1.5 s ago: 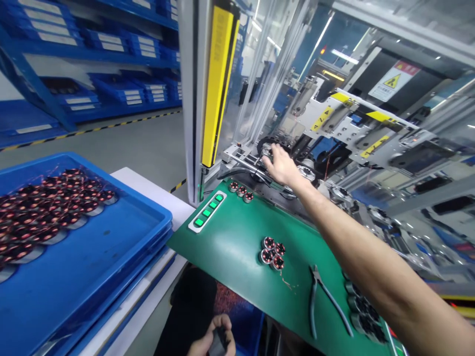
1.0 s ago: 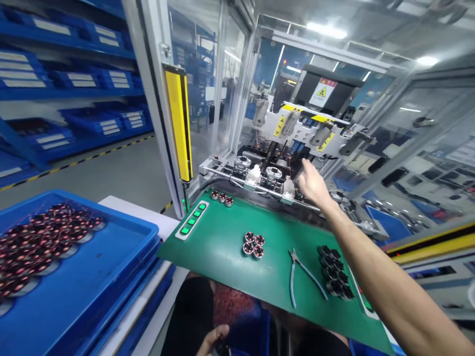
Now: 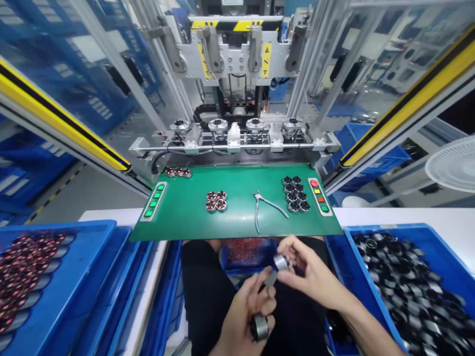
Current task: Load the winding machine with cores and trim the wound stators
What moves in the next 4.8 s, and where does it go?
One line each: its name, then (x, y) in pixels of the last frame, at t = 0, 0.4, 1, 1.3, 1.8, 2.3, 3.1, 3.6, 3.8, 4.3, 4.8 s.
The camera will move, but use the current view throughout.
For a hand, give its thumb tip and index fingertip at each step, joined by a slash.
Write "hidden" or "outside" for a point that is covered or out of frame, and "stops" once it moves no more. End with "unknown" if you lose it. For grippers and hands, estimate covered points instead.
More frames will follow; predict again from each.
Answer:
blue-handled cutting pliers: (263, 207) (263, 207) (263, 207) (263, 207) (263, 207) (263, 207) (263, 207) (256, 206) (255, 204) outside (271, 348)
copper-wound stator: (211, 206) (211, 206) (211, 206) (211, 206) (211, 206) (211, 206) (207, 207) (200, 266) (187, 317) outside outside
black and silver stator core: (281, 263) (282, 241) (316, 223) (309, 216) (308, 215) (310, 219) stops
black and silver stator core: (259, 327) (241, 290) (295, 223) (298, 217) (296, 215) (298, 219) stops
left hand: (262, 272)/(270, 274) (250, 292)/(241, 278) (297, 226)/(299, 220) (293, 224)/(293, 214) (293, 221)/(291, 213) (224, 228)/(205, 222) (208, 213)/(196, 200) (206, 271)/(195, 257) (200, 330)/(190, 306) outside outside/(253, 355)
right hand: (275, 273)/(277, 253) (276, 243)/(285, 217) (313, 224)/(316, 210) (309, 220)/(312, 207) (309, 218)/(313, 204) (335, 226)/(341, 217) (328, 226)/(323, 212) (266, 212)/(270, 209) (259, 200)/(263, 204) outside/(282, 303) (248, 338)/(250, 343)

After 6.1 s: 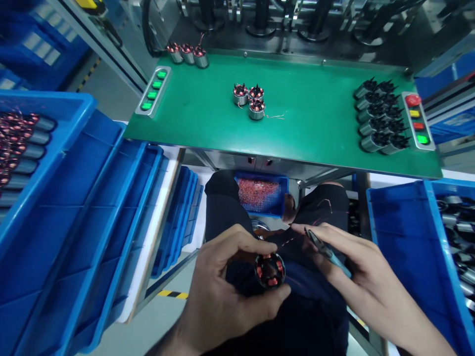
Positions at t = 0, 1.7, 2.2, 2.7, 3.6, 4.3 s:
blue-handled cutting pliers: (325, 251) hidden hidden hidden (392, 221) (320, 231)
copper-wound stator: (240, 95) (240, 95) (240, 95) (192, 108) (282, 254) (271, 244)
left hand: (280, 280)/(277, 256) outside (230, 115)/(223, 73) (219, 109)/(204, 99) (320, 275)/(293, 242) (310, 263)/(271, 234)

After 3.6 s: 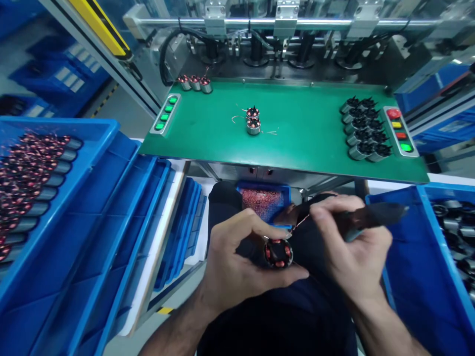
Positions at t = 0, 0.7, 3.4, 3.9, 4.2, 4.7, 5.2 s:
blue-handled cutting pliers: (367, 218) (312, 232) (299, 261) (349, 219) (368, 216) (321, 244) (320, 244)
copper-wound stator: (278, 253) (268, 244) hidden hidden hidden hidden hidden
copper-wound stator: (253, 126) (253, 126) (252, 157) (280, 242) (273, 252) (265, 248) (271, 253)
left hand: (312, 271)/(285, 240) (303, 260)/(267, 234) (265, 162)/(243, 126) (307, 249)/(294, 229) (298, 267)/(285, 240) (299, 259)/(269, 235) (307, 267)/(275, 239)
right hand: (314, 206)/(313, 217) (300, 230)/(285, 211) (280, 261)/(273, 249) (296, 221)/(295, 220) (315, 206)/(317, 216) (308, 239)/(291, 225) (307, 238)/(289, 226)

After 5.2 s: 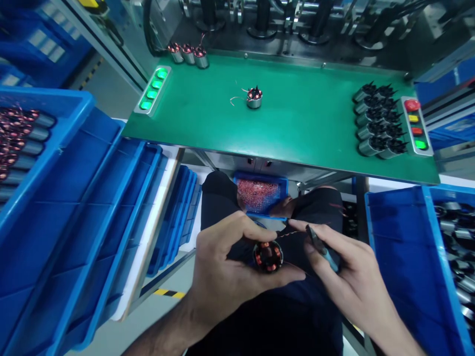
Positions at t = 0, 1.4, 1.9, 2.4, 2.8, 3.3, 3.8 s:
blue-handled cutting pliers: (321, 248) hidden (283, 244) (291, 257) (341, 241) (361, 229) (361, 210)
copper-wound stator: (254, 98) (254, 98) (254, 98) (246, 113) (267, 215) (282, 236) (260, 248)
left hand: (307, 274)/(273, 243) outside (219, 141)/(199, 97) (260, 130)/(251, 112) (302, 228)/(280, 203) (305, 253)/(290, 226) (298, 271)/(260, 243)

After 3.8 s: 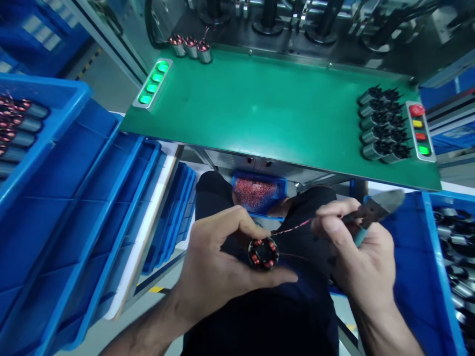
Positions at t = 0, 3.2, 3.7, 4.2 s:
blue-handled cutting pliers: (366, 216) hidden (211, 88) (211, 88)

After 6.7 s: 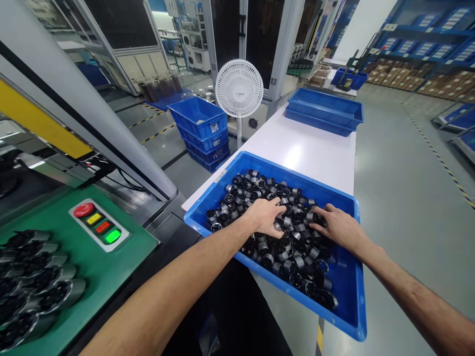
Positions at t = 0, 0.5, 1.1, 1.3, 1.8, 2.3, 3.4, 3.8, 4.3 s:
handful of black and silver stator cores: hidden hidden (278, 219) (277, 221) (266, 190) (237, 261) hidden hidden hidden
handful of black and silver stator cores: hidden hidden (318, 212) (315, 213) (318, 214) (302, 237) outside hidden hidden
left hand: (283, 235)/(281, 213) (284, 240)/(283, 220) (280, 232)/(281, 218) (277, 232)/(284, 220) (279, 187)/(272, 186) (229, 234)/(235, 233) unknown
right hand: (312, 222)/(311, 212) (307, 216)/(308, 205) (311, 214)/(308, 202) (310, 214)/(305, 201) (312, 201)/(301, 198) (292, 229)/(292, 216) unknown

